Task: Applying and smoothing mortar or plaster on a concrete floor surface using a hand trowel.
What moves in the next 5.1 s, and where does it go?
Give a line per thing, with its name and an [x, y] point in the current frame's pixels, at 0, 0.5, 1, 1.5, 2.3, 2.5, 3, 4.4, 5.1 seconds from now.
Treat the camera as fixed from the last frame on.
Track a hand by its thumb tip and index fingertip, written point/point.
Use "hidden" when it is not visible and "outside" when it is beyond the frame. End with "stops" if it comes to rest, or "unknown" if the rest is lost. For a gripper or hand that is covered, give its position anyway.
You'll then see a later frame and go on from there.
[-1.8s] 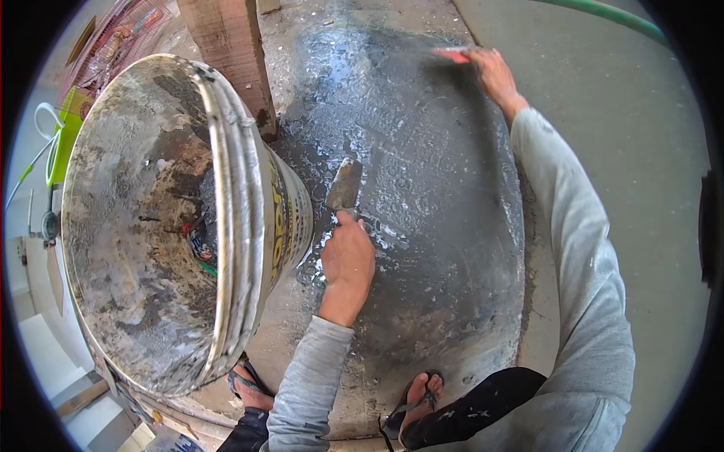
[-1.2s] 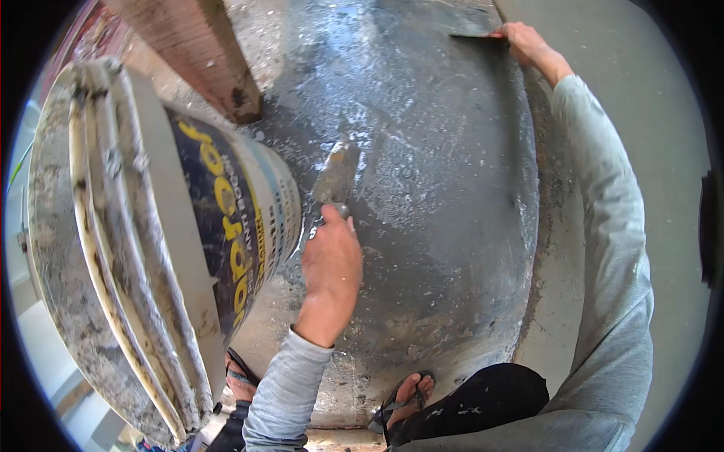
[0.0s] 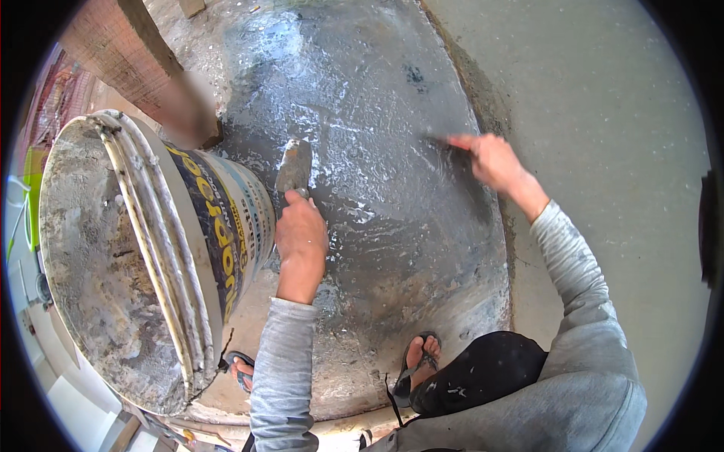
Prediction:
metal hand trowel: [294, 172] [295, 174] [294, 175] [291, 209] [328, 238] [307, 246] [322, 331] [305, 387] [257, 410]
red plastic scraper: [441, 140] [431, 163] [427, 195] [500, 246] [391, 227] [355, 233] [374, 202] [282, 233] [282, 314]
left hand: [310, 200]/[296, 207] [310, 201]/[295, 206] [308, 203]/[292, 207] [311, 252]/[293, 247] [354, 274]/[337, 271] [346, 280]/[325, 278] [361, 373]/[339, 363] [330, 409]/[317, 403] [291, 430]/[281, 427]
right hand: [483, 156]/[455, 138] [459, 185]/[444, 172] [454, 214]/[437, 191] [513, 250]/[525, 231] [394, 229]/[394, 214] [358, 237]/[355, 219] [407, 201]/[391, 159] [304, 223]/[284, 220] [307, 324]/[296, 298]

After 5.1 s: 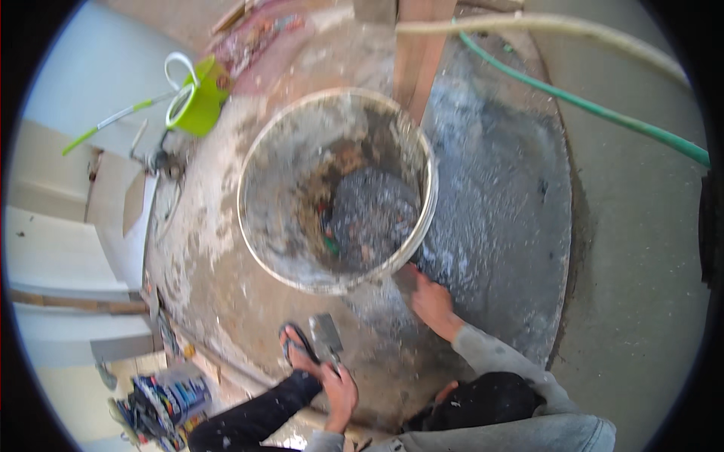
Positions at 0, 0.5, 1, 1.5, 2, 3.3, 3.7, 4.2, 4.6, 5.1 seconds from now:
metal hand trowel: [327, 338] [403, 277] [420, 269] [409, 311] [368, 329] [351, 314] [397, 310] [382, 340] [360, 338] [200, 301]
red plastic scraper: [406, 280] [552, 291] [448, 264] [467, 259] [426, 160] [512, 307] [422, 303] [468, 283] [458, 184] [257, 196]
left hand: [340, 367]/[330, 363] [411, 307]/[398, 300] [433, 297]/[421, 291] [418, 350]/[404, 339] [402, 357]/[390, 346] [366, 341]/[355, 335] [409, 340]/[397, 332] [392, 376]/[380, 365] [373, 370]/[363, 362] [200, 334]/[211, 334]
right hand: [418, 295]/[422, 276] [563, 296]/[566, 285] [457, 265]/[459, 255] [478, 264]/[478, 251] [453, 147]/[455, 126] [523, 308]/[526, 297] [430, 305]/[430, 295] [488, 292]/[489, 287] [507, 189]/[504, 162] [276, 217]/[267, 192]

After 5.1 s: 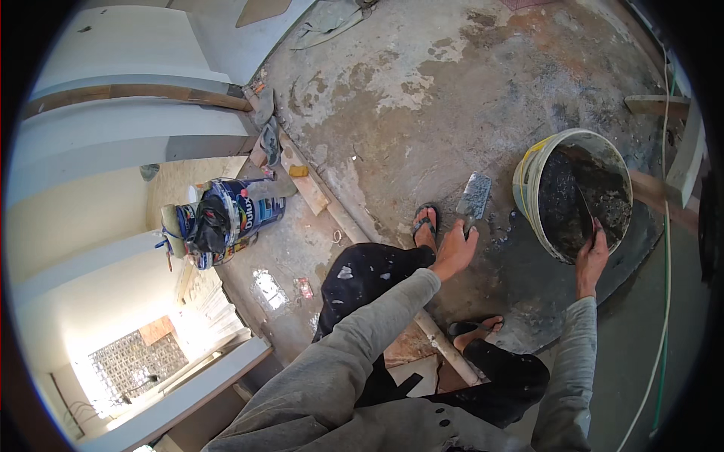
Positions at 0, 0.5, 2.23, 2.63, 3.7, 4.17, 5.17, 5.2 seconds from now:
metal hand trowel: [473, 201] [328, 158] [225, 126] [224, 71] hidden outside [231, 87] [232, 89]
red plastic scraper: [585, 212] [605, 210] [285, 88] [301, 33] outside outside [227, 62] [229, 64]
worn grey sandals and rag bundle: [266, 130] [266, 130] [248, 126] [252, 82] outside outside hidden hidden
left hand: [472, 232]/[459, 225] [324, 185]/[322, 188] [268, 108]/[263, 117] [238, 70]/[234, 75] unknown
right hand: [592, 239]/[594, 224] [613, 232]/[629, 222] [295, 66]/[302, 60] [301, 32]/[308, 27] outside outside [233, 53]/[231, 56] [233, 57]/[231, 60]

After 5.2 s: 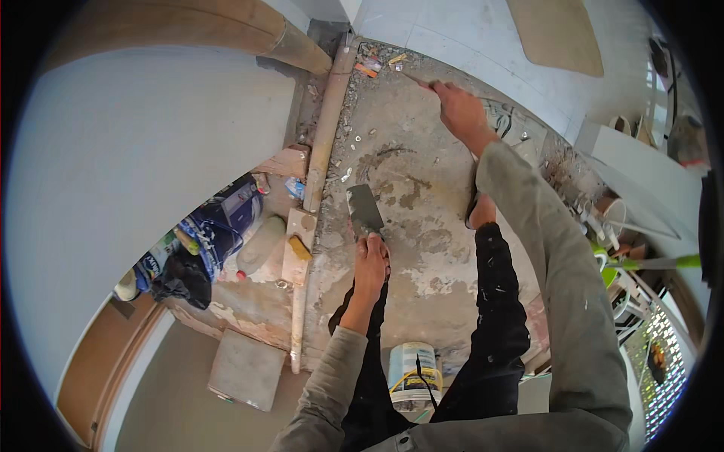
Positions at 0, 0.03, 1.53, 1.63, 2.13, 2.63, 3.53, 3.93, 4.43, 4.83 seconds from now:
metal hand trowel: [364, 214] [360, 206] [377, 192] [376, 194] [347, 200] [344, 172] [371, 240] [438, 353] [457, 404] [447, 380]
red plastic scraper: [419, 81] [413, 75] [402, 58] [391, 77] [439, 72] [384, 105] [385, 177] [412, 268] [406, 410] [392, 438]
left hand: [373, 236]/[379, 243] [370, 227]/[377, 233] [374, 208]/[383, 213] [373, 210]/[381, 215] [360, 214]/[361, 218] [362, 164]/[358, 171] [396, 239]/[391, 243] [455, 353]/[457, 351] [463, 407]/[467, 402] [464, 400]/[466, 395]
right hand: [448, 106]/[437, 94] [433, 88]/[423, 78] [394, 65]/[392, 62] [384, 88]/[384, 86] [446, 66]/[444, 60] [379, 93]/[370, 90] [382, 174]/[374, 168] [406, 268]/[396, 260] [403, 411]/[398, 406] [403, 435]/[399, 434]

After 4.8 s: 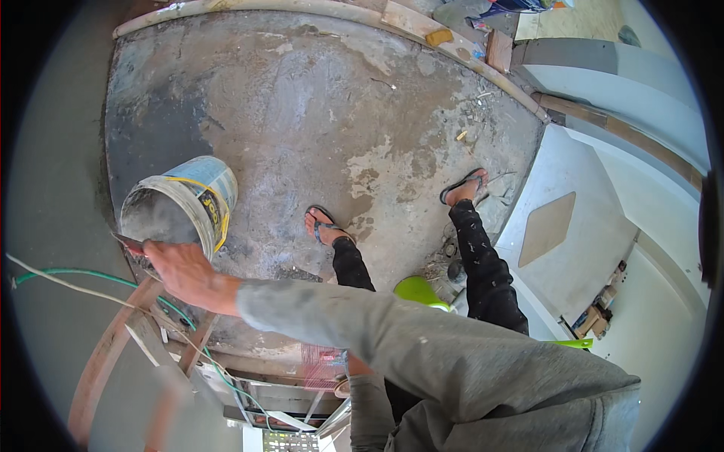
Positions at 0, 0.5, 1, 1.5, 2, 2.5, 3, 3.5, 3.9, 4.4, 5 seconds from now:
metal hand trowel: [370, 244] [413, 185] [447, 97] [453, 62] [459, 69] [463, 84] [420, 125] [293, 276] [338, 229] [387, 179] [431, 132]
red plastic scraper: [128, 243] [503, 108] [515, 103] [510, 91] [522, 127] [471, 96] [456, 100] [189, 229] [260, 224] [483, 151] [466, 62]
left hand: [326, 307]/[331, 303] [429, 204]/[426, 208] [457, 113]/[445, 108] [462, 81]/[455, 74] [466, 92]/[458, 81] [468, 106]/[461, 95] [447, 150]/[429, 145] [330, 291]/[310, 289] [312, 285]/[296, 281] [402, 205]/[392, 200] [449, 159]/[437, 156]
right hand: [163, 265]/[156, 253] [515, 119]/[509, 110] [522, 114]/[519, 107] [511, 98]/[506, 96] [529, 128]/[530, 124] [475, 93]/[474, 90] [462, 100]/[458, 93] [208, 228]/[196, 216] [268, 237]/[256, 216] [492, 144]/[499, 143] [475, 69]/[471, 65]

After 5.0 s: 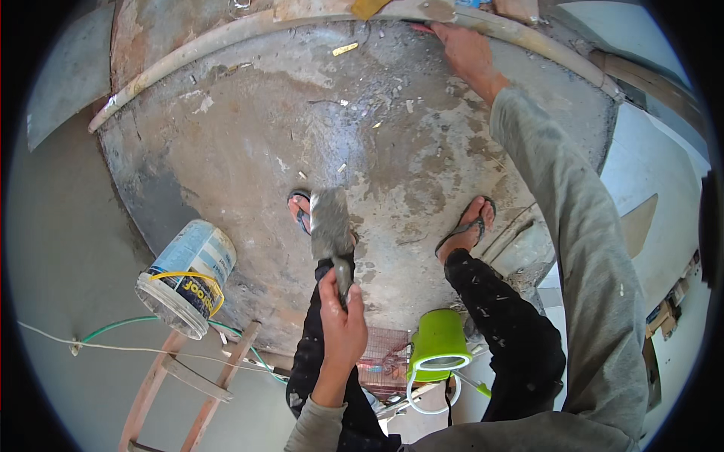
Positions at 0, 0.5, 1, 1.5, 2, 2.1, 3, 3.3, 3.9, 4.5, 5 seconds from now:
metal hand trowel: [331, 232] [291, 186] [257, 147] [283, 112] [177, 278] [176, 315] [124, 313] [126, 259] [293, 174] [269, 216] [236, 260]
red plastic scraper: [422, 28] [346, 53] [465, 87] [319, 97] [147, 203] [116, 259] [128, 287] [188, 226] [406, 149] [376, 170] [334, 195]
left hand: [354, 286]/[342, 274] [309, 226]/[304, 218] [290, 163]/[271, 164] [319, 131]/[298, 128] [198, 303]/[191, 297] [195, 337]/[191, 333] [129, 334]/[149, 324] [163, 282]/[162, 286] [372, 193]/[345, 202] [353, 225]/[326, 237] [319, 263]/[290, 282]
right hand: [445, 37]/[437, 31] [348, 70]/[341, 64] [471, 84]/[474, 75] [322, 94]/[324, 85] [144, 199]/[144, 191] [115, 256]/[114, 250] [127, 295]/[130, 271] [269, 114]/[274, 138] outside outside outside

